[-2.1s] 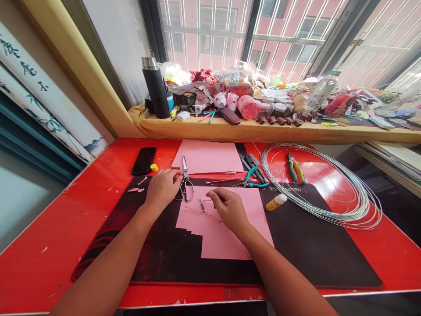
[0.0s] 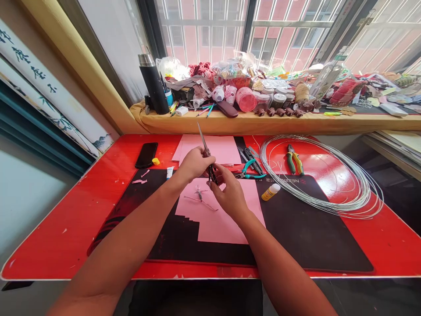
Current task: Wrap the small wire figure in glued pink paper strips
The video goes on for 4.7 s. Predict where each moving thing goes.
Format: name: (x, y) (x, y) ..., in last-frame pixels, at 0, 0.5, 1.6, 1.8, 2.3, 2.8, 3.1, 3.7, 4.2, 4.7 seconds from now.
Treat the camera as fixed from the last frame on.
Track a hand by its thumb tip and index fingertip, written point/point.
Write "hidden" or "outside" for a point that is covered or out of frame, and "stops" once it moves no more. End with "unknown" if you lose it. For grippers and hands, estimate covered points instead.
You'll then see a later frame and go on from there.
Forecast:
metal scissors: (209, 158) (221, 165) (223, 164) (223, 164) (222, 164) (221, 165) (221, 166) (216, 166) stops
left hand: (213, 160)/(210, 156) (208, 157)/(205, 162) (189, 155)/(181, 151) (189, 155)/(181, 152) (188, 153)/(183, 154) (185, 156)/(182, 150) (183, 155)/(180, 146) (192, 181)/(194, 176) (192, 182)/(192, 178) (191, 182)/(191, 182)
right hand: (211, 182)/(211, 164) (220, 167)/(223, 161) (230, 162)/(223, 158) (229, 162)/(223, 159) (229, 163)/(221, 159) (228, 163)/(221, 160) (227, 163)/(221, 161) (224, 165)/(219, 162) stops

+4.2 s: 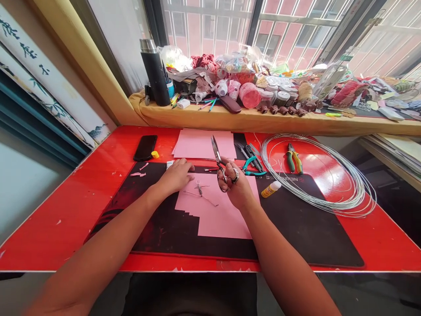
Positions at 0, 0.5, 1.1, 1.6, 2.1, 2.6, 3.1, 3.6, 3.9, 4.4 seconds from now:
metal scissors: (219, 162) (219, 163) (219, 165) (217, 164) (211, 165) (229, 207) (239, 269) (229, 263) (229, 261) (227, 258)
pink paper sheet with notched corner: (216, 206) (216, 206) (217, 191) stops
left hand: (192, 176)/(193, 173) (191, 176)/(191, 177) (187, 170)/(186, 170) (193, 186)/(193, 187) (202, 218)/(204, 217) (199, 215)/(203, 217) (202, 215)/(204, 218) (203, 215)/(206, 217) stops
right hand: (227, 161)/(220, 158) (226, 161)/(220, 159) (224, 162)/(218, 159) (224, 162)/(217, 159) (220, 163)/(213, 160) (245, 214)/(230, 202) (259, 308)/(239, 265) (234, 289)/(226, 255) (232, 284)/(225, 253) (226, 281)/(223, 251)

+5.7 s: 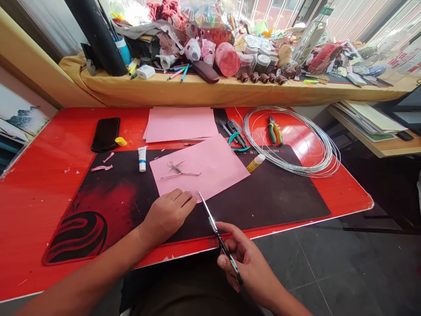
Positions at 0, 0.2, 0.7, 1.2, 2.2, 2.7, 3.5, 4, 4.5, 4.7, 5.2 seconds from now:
small wire figure: (176, 169) (176, 169) (176, 169) (180, 171) (179, 172) (142, 185) (161, 169) (151, 166) (154, 167) (146, 170) (135, 179)
left hand: (190, 200)/(195, 200) (190, 201)/(195, 200) (189, 201)/(195, 202) (182, 177)/(187, 175) (176, 163)/(177, 166) (141, 174)/(139, 179) (165, 157)/(168, 155) (149, 154)/(153, 154) (157, 159)/(155, 161) (148, 160)/(149, 163) (149, 152)/(155, 151)
right hand: (216, 255)/(213, 226) (215, 255)/(213, 225) (215, 253)/(213, 225) (226, 255)/(214, 227) (227, 249)/(214, 224) (224, 250)/(213, 224) stops

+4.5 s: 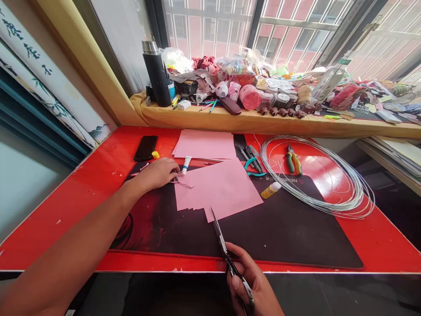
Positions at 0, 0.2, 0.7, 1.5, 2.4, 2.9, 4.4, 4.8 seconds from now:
metal scissors: (225, 251) (225, 251) (225, 252) (227, 262) (230, 225) (222, 195) stops
pink paper sheet with notched corner: (218, 188) (218, 188) (218, 188) (218, 190) (192, 141) (179, 142) (188, 149) (190, 150)
small wire figure: (178, 180) (172, 181) (164, 188) (163, 198) stops
left hand: (180, 173)/(178, 174) (173, 173)/(173, 175) (177, 166)/(180, 166) (203, 176)/(203, 169) (177, 146)/(175, 147) (166, 149)/(167, 149) (173, 154)/(173, 154) (175, 155)/(175, 155)
right hand: (230, 275)/(222, 245) (230, 274)/(222, 245) (230, 275)/(222, 245) (248, 294)/(222, 256) (252, 258)/(226, 221) (219, 208)/(220, 188) stops

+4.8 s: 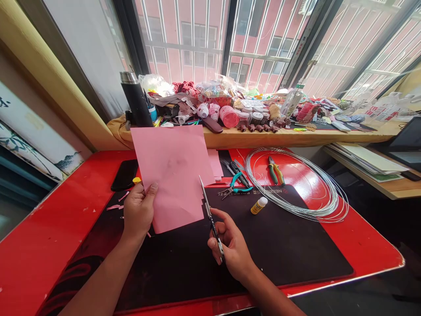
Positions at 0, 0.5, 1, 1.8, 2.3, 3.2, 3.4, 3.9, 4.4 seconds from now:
metal scissors: (212, 224) (212, 223) (209, 223) (208, 211) (200, 211) (200, 215) stops
pink paper sheet with notched corner: (173, 176) (172, 177) (170, 177) (158, 169) (165, 174) (175, 180) (175, 181) (174, 180) (167, 198)
left hand: (158, 183)/(158, 181) (158, 182)/(158, 180) (155, 181)/(155, 180) (141, 178)/(143, 180) (147, 180)/(149, 181) (158, 183)/(157, 179) (159, 183)/(158, 182) (162, 184)/(158, 188) (158, 184)/(155, 183)
right hand: (207, 238)/(209, 211) (207, 237)/(208, 211) (204, 241)/(206, 213) (206, 225)/(204, 205) (198, 227)/(195, 215) (207, 186)/(207, 191) (207, 188)/(209, 194) (209, 189)/(211, 196) (206, 195)/(211, 201)

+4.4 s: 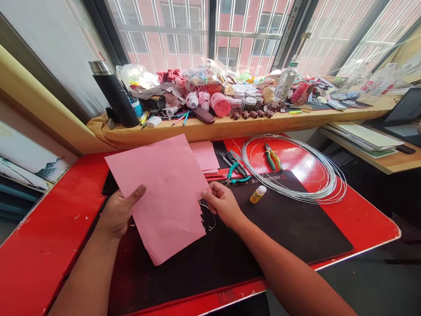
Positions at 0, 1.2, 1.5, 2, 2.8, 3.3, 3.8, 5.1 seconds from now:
pink paper sheet with notched corner: (162, 197) (159, 163) (183, 160) stops
small wire figure: (143, 235) (143, 235) (143, 235) (143, 235) (137, 222) (135, 225) (135, 227) (159, 221)
small pink paper strip: hidden (208, 191) (208, 191) (203, 194) (200, 195) (196, 200) (195, 202) (183, 220)
left hand: (148, 184)/(147, 183) (151, 173)/(149, 163) (170, 166)/(170, 163) (125, 185)/(128, 183) (139, 204)/(138, 207) (147, 205)/(145, 210) (145, 209)/(134, 218) (148, 252)/(152, 252)
right hand: (201, 190)/(209, 196) (207, 187)/(213, 193) (207, 187)/(214, 194) (202, 191)/(208, 197) (198, 193)/(205, 200) (195, 197)/(201, 204) (190, 201)/(198, 209) (181, 220)/(182, 225)

